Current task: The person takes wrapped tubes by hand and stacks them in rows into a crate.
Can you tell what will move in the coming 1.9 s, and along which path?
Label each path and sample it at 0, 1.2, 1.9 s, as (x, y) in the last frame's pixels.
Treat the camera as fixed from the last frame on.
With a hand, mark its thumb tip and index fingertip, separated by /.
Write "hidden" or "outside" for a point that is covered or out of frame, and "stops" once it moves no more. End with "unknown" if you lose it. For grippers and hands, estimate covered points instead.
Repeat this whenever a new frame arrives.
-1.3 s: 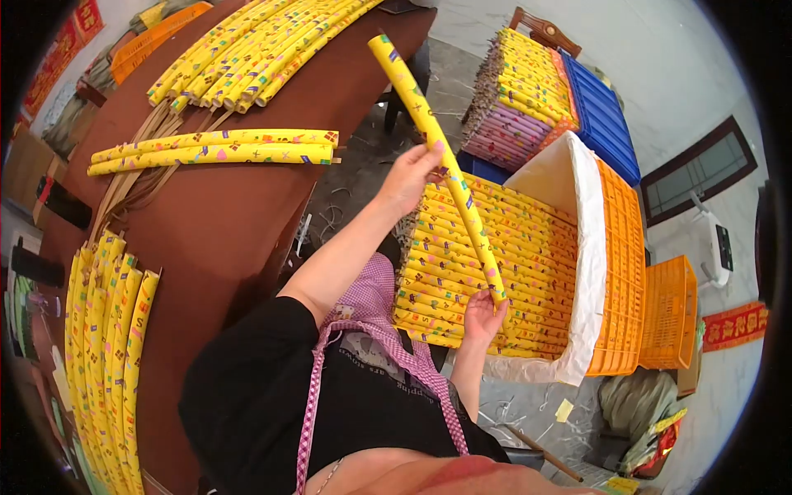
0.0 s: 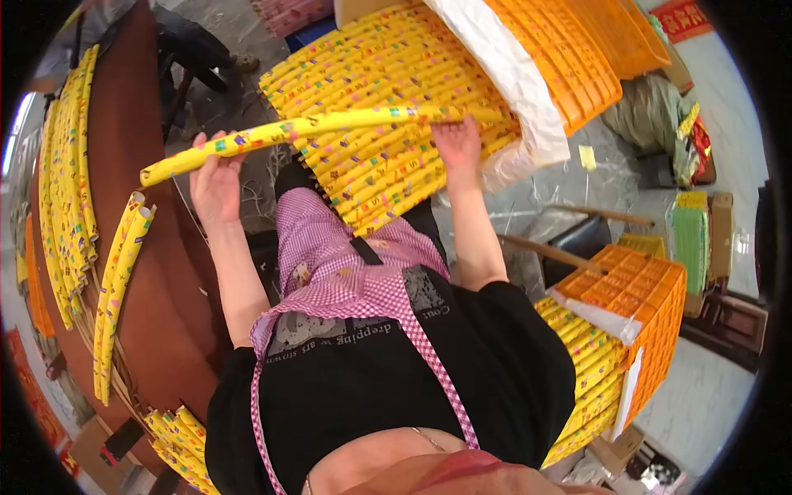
yellow patterned wrapped tube: (324, 123) (319, 134) (308, 106)
left hand: (211, 156)/(205, 135) (205, 218)/(215, 214) (224, 183)/(227, 178)
right hand: (469, 115)/(456, 106) (448, 73)/(435, 68) (366, 64)/(370, 59)

